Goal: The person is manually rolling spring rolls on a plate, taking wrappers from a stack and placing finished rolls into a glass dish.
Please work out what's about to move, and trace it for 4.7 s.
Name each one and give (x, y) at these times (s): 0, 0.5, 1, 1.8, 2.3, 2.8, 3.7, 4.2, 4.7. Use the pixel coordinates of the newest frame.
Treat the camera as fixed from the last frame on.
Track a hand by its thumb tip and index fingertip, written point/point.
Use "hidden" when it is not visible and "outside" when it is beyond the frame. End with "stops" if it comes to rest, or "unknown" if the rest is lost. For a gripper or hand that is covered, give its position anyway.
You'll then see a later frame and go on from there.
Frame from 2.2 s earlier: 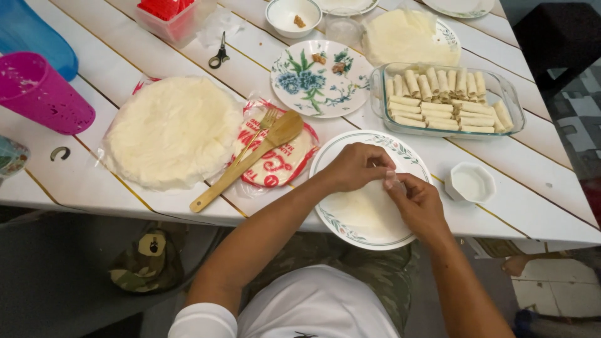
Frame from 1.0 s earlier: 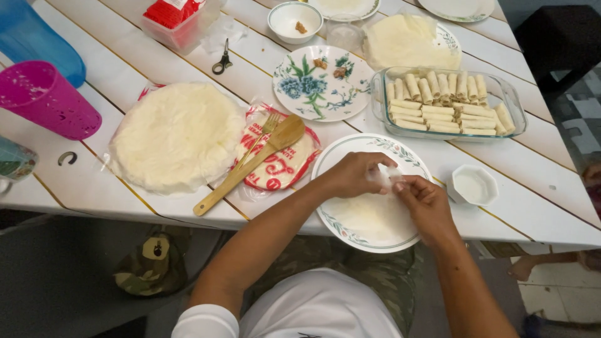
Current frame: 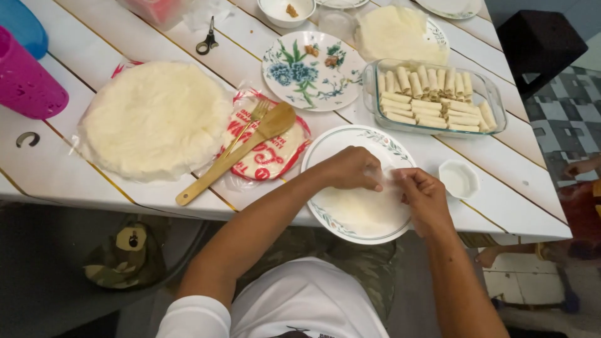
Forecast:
thin translucent spring roll wrapper: (370, 200) (367, 199) (362, 187) (357, 184) (358, 184) (355, 184) (360, 192) (355, 189) (350, 189)
left hand: (379, 190)/(382, 175) (369, 188)/(371, 170) (350, 177)/(349, 174) (341, 158)/(344, 148) (335, 159)/(343, 146) (333, 155)/(342, 145) (330, 172)/(341, 156) (322, 167)/(330, 153) (326, 162)/(334, 154)
right hand: (398, 174)/(393, 175) (394, 177)/(397, 174) (399, 176)/(400, 177) (389, 180)/(394, 171) (388, 190)/(396, 170) (394, 188)/(398, 167) (393, 192)/(402, 164) (392, 196)/(404, 164) (382, 188)/(390, 164)

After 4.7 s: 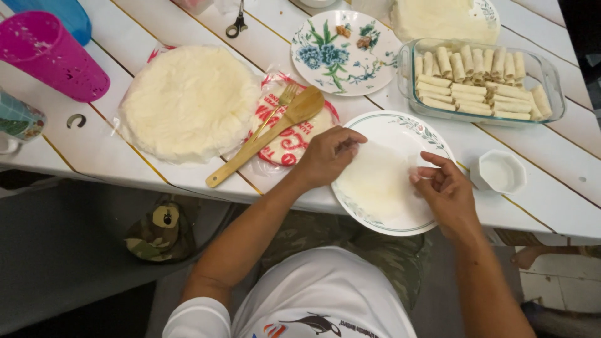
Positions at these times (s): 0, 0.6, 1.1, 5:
thin translucent spring roll wrapper: (378, 179) (386, 180) (396, 181) (375, 190)
left hand: (354, 150)/(363, 142) (365, 169)/(368, 133) (391, 169)/(400, 128) (360, 205)/(359, 202)
right hand: (413, 179)/(423, 154) (425, 173)/(433, 160) (425, 177)/(434, 157) unknown

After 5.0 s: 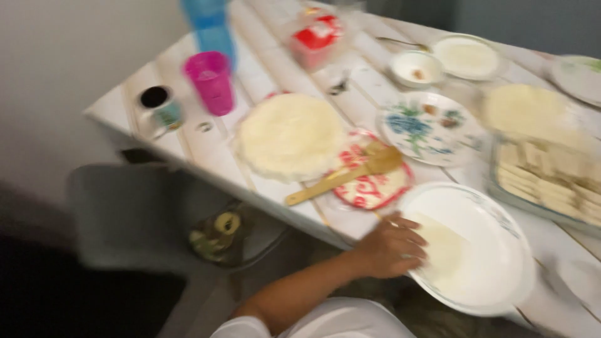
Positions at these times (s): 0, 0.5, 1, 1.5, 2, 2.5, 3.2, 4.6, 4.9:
thin translucent spring roll wrapper: (439, 252) (466, 254) (458, 251) (453, 249) (461, 254) (475, 249) (461, 263) (460, 252) (462, 252)
left hand: (422, 262)/(421, 259) (445, 263)/(448, 263) (430, 259)/(441, 256) (425, 255)/(435, 250) (438, 251)/(444, 249) (481, 245)/(487, 244) (495, 253)/(495, 250) (453, 233)/(455, 222) (461, 229)/(465, 223)

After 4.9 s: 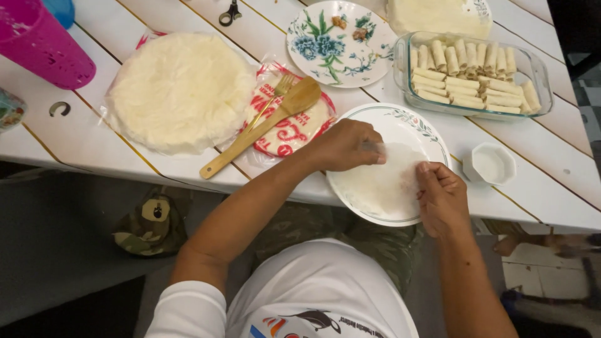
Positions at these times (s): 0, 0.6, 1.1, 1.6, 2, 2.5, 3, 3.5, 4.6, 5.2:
thin translucent spring roll wrapper: (386, 180) (389, 180) (391, 184) (392, 182) (394, 179) (395, 186) (396, 183) (396, 178) (401, 192) (395, 184)
left hand: (381, 159)/(385, 151) (383, 165)/(384, 156) (384, 170)/(380, 166) (388, 166)/(384, 162) (387, 167)/(384, 161) (387, 175)/(384, 170) (385, 173)/(382, 168) (390, 169)/(392, 153) (387, 182)/(390, 175) (382, 176)/(382, 166)
right hand: (425, 164)/(421, 174) (428, 163)/(425, 169) (427, 164)/(426, 171) (429, 165)/(428, 171) (431, 163)/(429, 171) (433, 160)/(432, 168) (435, 160)/(434, 168) (437, 163)/(436, 170) (440, 176)/(444, 177) (472, 187)/(478, 188)

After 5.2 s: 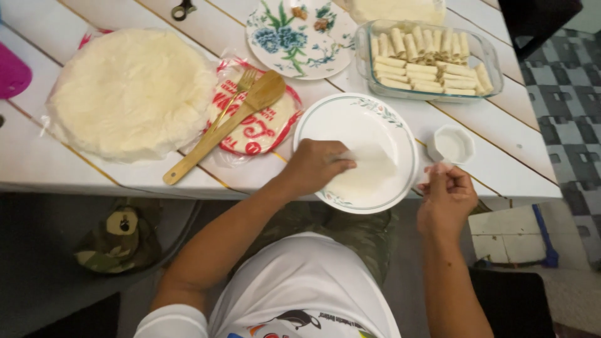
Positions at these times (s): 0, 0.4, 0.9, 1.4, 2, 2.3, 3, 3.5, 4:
thin translucent spring roll wrapper: (364, 172) (345, 155) (337, 150) (345, 159) (341, 160) (362, 171) (351, 164) (346, 161) (349, 156)
left hand: (351, 165)/(350, 155) (345, 146)/(337, 131) (331, 142)/(332, 124) (341, 149)/(346, 126) (334, 150)/(347, 135) (350, 161)/(368, 150) (332, 133)/(332, 132) (332, 134)/(331, 131) (327, 130)/(332, 117)
right hand: (437, 168)/(442, 168) (504, 164)/(496, 166) (519, 139)/(526, 129) (372, 164)/(383, 143) (364, 167)/(379, 126) (366, 169)/(366, 154) (372, 163)/(374, 162) (374, 167)/(381, 158) (384, 163)/(383, 144)

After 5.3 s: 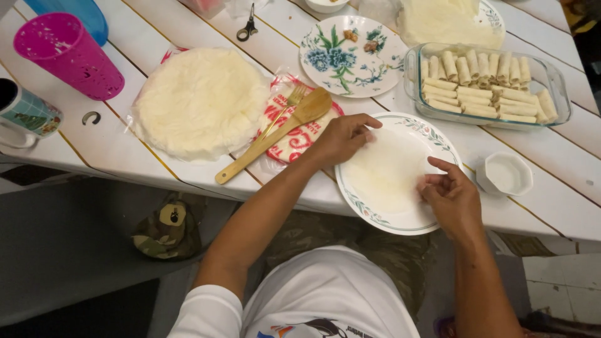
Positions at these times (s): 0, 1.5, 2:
left hand: (370, 136)/(379, 125) (392, 150)/(392, 147) (402, 152)/(408, 135)
right hand: (424, 188)/(431, 160) (418, 181)/(433, 148) (415, 165)/(415, 159)

